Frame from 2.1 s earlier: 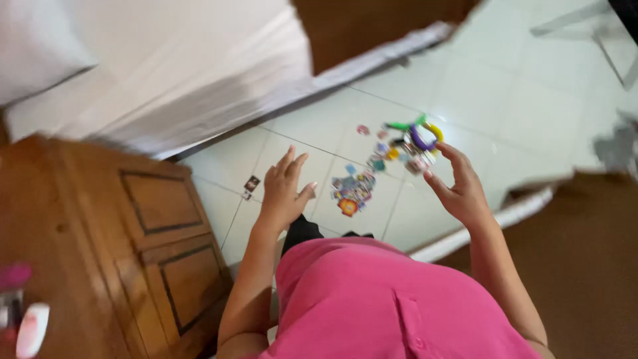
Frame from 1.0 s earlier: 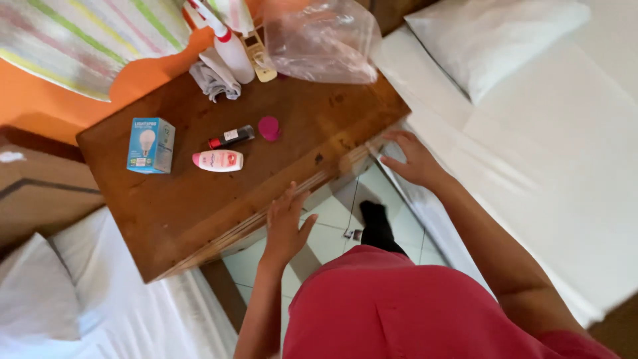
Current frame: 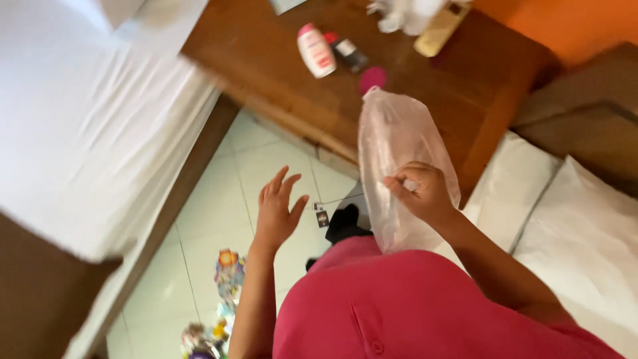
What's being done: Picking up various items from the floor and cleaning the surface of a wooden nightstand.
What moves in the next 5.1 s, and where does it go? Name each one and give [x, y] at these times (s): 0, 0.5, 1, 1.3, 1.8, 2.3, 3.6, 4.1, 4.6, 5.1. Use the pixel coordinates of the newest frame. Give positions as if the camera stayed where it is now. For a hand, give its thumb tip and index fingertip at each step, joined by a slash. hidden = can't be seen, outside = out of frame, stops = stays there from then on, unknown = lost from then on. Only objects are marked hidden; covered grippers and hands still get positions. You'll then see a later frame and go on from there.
clear plastic bag: [404, 165] [239, 250] [195, 275] [186, 289] [226, 317] [217, 283] [188, 263] [195, 297] [193, 323] [244, 339]
bunch of trading cards: [229, 279] [229, 279] [229, 279] [229, 279] [229, 279] [229, 279] [229, 279] [229, 279] [202, 262] [192, 271]
left hand: [305, 197]/[297, 175] [112, 321]/[109, 295] outside outside outside [128, 330]/[127, 324] [140, 307]/[144, 300] [141, 339]/[145, 332] outside outside
right hand: [386, 178]/[398, 184] [184, 333]/[197, 320] [103, 304]/[115, 299] [119, 299]/[115, 293] [213, 230]/[216, 227] [272, 203]/[276, 195] [206, 220]/[214, 223] [244, 199]/[247, 193] [192, 246]/[202, 245] [184, 260]/[190, 255]

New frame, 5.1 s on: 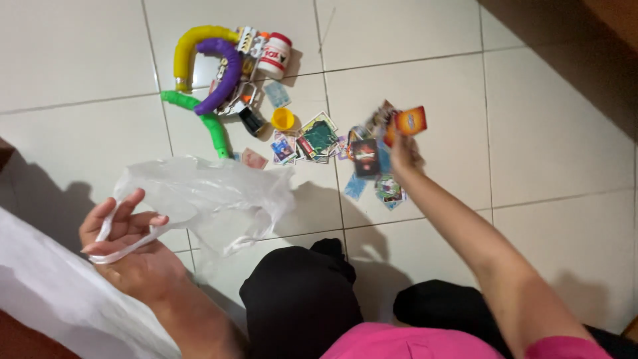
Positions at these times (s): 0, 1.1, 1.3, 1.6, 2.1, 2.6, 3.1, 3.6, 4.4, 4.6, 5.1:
clear plastic bag: [209, 199] [144, 187] [169, 174] [191, 137] [63, 134] [93, 210] [106, 187] [156, 206] [72, 212] [69, 210] [101, 178]
white jar with red label: [275, 55] [275, 55] [275, 55] [275, 55] [250, 81] [228, 103] [164, 79] [182, 174] outside outside hidden
purple pop tube: [229, 70] [229, 70] [229, 70] [229, 70] [229, 70] [229, 70] [229, 70] [229, 70] [235, 75] [221, 49] [158, 166]
bunch of trading cards: [379, 155] [256, 162] [256, 162] [250, 179] [152, 171] stops
left hand: [85, 254]/[114, 209] [63, 185]/[56, 158] [92, 154]/[98, 119] [127, 101]/[149, 114] outside [50, 276]/[55, 254] [81, 220]/[103, 181] [105, 198]/[141, 165] [20, 236]/[79, 183] [37, 216]/[81, 167] [77, 194]/[120, 150]
right hand: [401, 131]/[400, 132] [368, 121]/[377, 122] [370, 113]/[384, 114] [330, 113]/[340, 106] [321, 105]/[328, 91] [265, 109]/[241, 88] [205, 111]/[198, 44] [234, 170]/[217, 163] [256, 90]/[241, 82] [227, 59]/[226, 47] [204, 175]/[191, 159]

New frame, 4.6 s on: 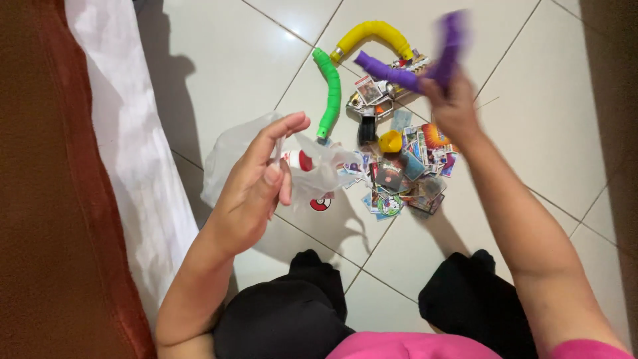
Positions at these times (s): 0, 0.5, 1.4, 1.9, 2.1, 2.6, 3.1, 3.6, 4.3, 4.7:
clear plastic bag: [279, 165] [335, 155] [311, 131] [283, 135] [265, 148] [255, 169] [275, 186] [303, 187] [306, 158] [311, 169]
white jar with red label: [297, 161] hidden hidden [298, 139] [283, 158] hidden hidden hidden hidden hidden
purple pop tube: [429, 72] [385, 153] outside hidden [295, 162] [296, 215] hidden hidden hidden hidden
green pop tube: [332, 92] [332, 92] [332, 92] [332, 92] [332, 92] [332, 92] [332, 92] [346, 101] [409, 59] [436, 117]
yellow pop tube: [373, 30] [373, 30] [373, 30] [373, 30] [373, 30] [373, 30] [373, 30] [373, 30] [414, 58] [438, 128]
silver toy gun: [381, 96] [381, 96] [384, 95] [394, 87] [396, 98] [320, 182] [296, 188] [318, 191] [321, 166] [320, 174]
left hand: [275, 166]/[296, 118] [335, 173]/[343, 127] [274, 167]/[292, 131] [255, 150]/[280, 116] [252, 153]/[278, 118] [323, 222]/[337, 167] [273, 246]/[279, 176] [248, 249]/[254, 180] [256, 215]/[267, 163] [272, 180]/[292, 139]
right hand: [422, 82]/[428, 70] [341, 174]/[337, 150] [399, 104]/[396, 65] [421, 122]/[419, 84] [440, 148]/[409, 131] [344, 201]/[323, 178] [315, 187]/[328, 168] [335, 109]/[357, 87] [420, 91]/[433, 56] [411, 145]/[425, 106]

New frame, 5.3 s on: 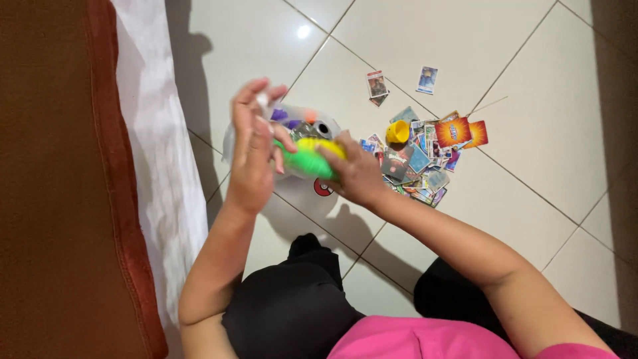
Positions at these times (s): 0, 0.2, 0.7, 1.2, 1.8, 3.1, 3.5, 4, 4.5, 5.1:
clear plastic bag: [289, 142] [285, 143] [306, 129] [339, 113] [317, 109] [276, 80] [308, 82] [309, 92] [301, 97] [319, 101]
white jar with red label: hidden hidden hidden hidden hidden hidden [302, 73] [305, 74] [304, 78] [306, 85]
purple pop tube: [283, 118] [301, 114] [341, 105] [375, 97] hidden [288, 54] [329, 55] [325, 58] [310, 62] [322, 62]
green pop tube: [307, 163] [312, 166] [296, 159] [346, 158] [313, 141] [258, 110] [285, 108] [295, 113] [285, 121] [287, 113]
yellow pop tube: [323, 148] [317, 153] [287, 138] [337, 114] [301, 99] [233, 59] [268, 55] [264, 58] [261, 62] [271, 65]
silver toy gun: [311, 131] [306, 134] [322, 137] [386, 124] [353, 113] [329, 76] [318, 93] [323, 99] [333, 97] [333, 110]
small yellow toy cup: [398, 132] [398, 132] [398, 132] [398, 132] [398, 132] [398, 132] [398, 132] [378, 135] [304, 95] [305, 117]
left hand: [261, 121]/[270, 82] [259, 124]/[280, 94] [232, 127]/[268, 99] [207, 46]/[244, 43] [181, 46]/[210, 37] [141, 30]/[173, 21] [234, 104]/[246, 67] [270, 102]/[279, 66] [284, 107]/[290, 71] [269, 123]/[276, 87]
right hand: [325, 183]/[323, 144] [325, 193]/[310, 154] [314, 105]/[326, 118] [394, 124]/[375, 88] [423, 138]/[427, 137] unknown

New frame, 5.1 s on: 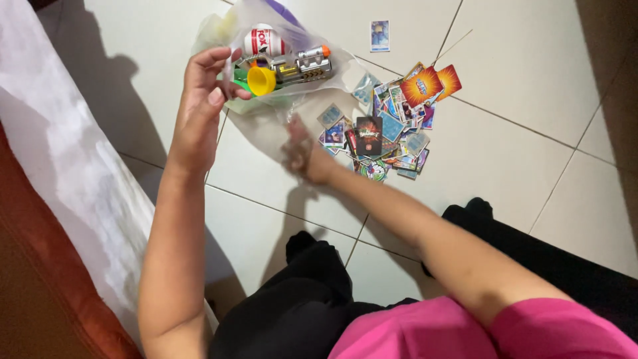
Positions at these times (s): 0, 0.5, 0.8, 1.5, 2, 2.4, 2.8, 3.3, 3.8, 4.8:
clear plastic bag: [279, 60] [294, 63] [317, 56] [296, 46] stops
white jar with red label: [263, 43] [275, 41] [296, 42] [287, 30] stops
purple pop tube: [281, 12] [298, 14] [324, 15] [316, 9] stops
green pop tube: [241, 80] [267, 90] [287, 80] [279, 68] stops
yellow pop tube: [223, 25] [238, 25] [267, 27] [263, 17] stops
silver toy gun: [297, 70] [306, 68] [332, 65] [322, 58] stops
small yellow toy cup: [261, 81] [297, 87] [326, 86] [305, 85] stops
bunch of trading cards: [389, 130] [417, 118] [481, 120] [481, 120] [481, 120] [442, 141] [422, 146] [451, 131] [439, 132] [400, 122]
left hand: [222, 94]/[228, 49] [221, 91]/[229, 51] [224, 101]/[234, 59] [248, 128]/[245, 91] [335, 218]/[324, 208] [360, 176]/[343, 166] [339, 158]/[332, 149] [374, 144]/[369, 129] [362, 104]/[347, 87] [359, 153]/[341, 146]
right hand: [294, 169]/[284, 159] [357, 113]/[353, 93] [349, 99]/[344, 65] [371, 124]/[366, 106] [362, 105]/[361, 85] [362, 116]/[364, 92] [437, 98]/[444, 88] [416, 147]/[417, 123] [416, 185]/[414, 185] [384, 126]/[392, 97]

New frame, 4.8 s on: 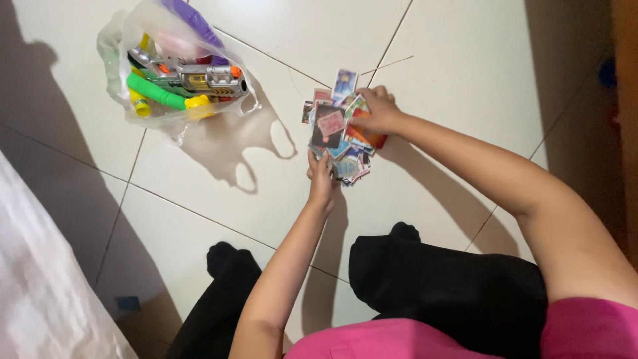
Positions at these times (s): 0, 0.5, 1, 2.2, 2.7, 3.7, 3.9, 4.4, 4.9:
clear plastic bag: [177, 65] [177, 65] [177, 65] [88, 103] [37, 85] [32, 106] stops
bunch of trading cards: [342, 132] [345, 132] [341, 130] [165, 188] [74, 99] [35, 103] stops
small bunch of trading cards: hidden hidden hidden [317, 155] [317, 155] [282, 130] [262, 130] [278, 146] [298, 142]
left hand: [327, 154]/[311, 147] [345, 152]/[325, 142] [357, 142]/[330, 129] [112, 99]/[97, 72] [81, 109]/[98, 84] [267, 154]/[257, 131] [258, 145]/[236, 127] [267, 143]/[254, 129] [287, 139]/[281, 118]
right hand: [352, 123]/[359, 90] [354, 130]/[366, 110] [366, 130]/[365, 120] [242, 141]/[236, 118] [166, 68]/[176, 64] [318, 139]/[327, 132] [296, 120]/[298, 125] [296, 121]/[300, 119] [310, 150]/[329, 144]

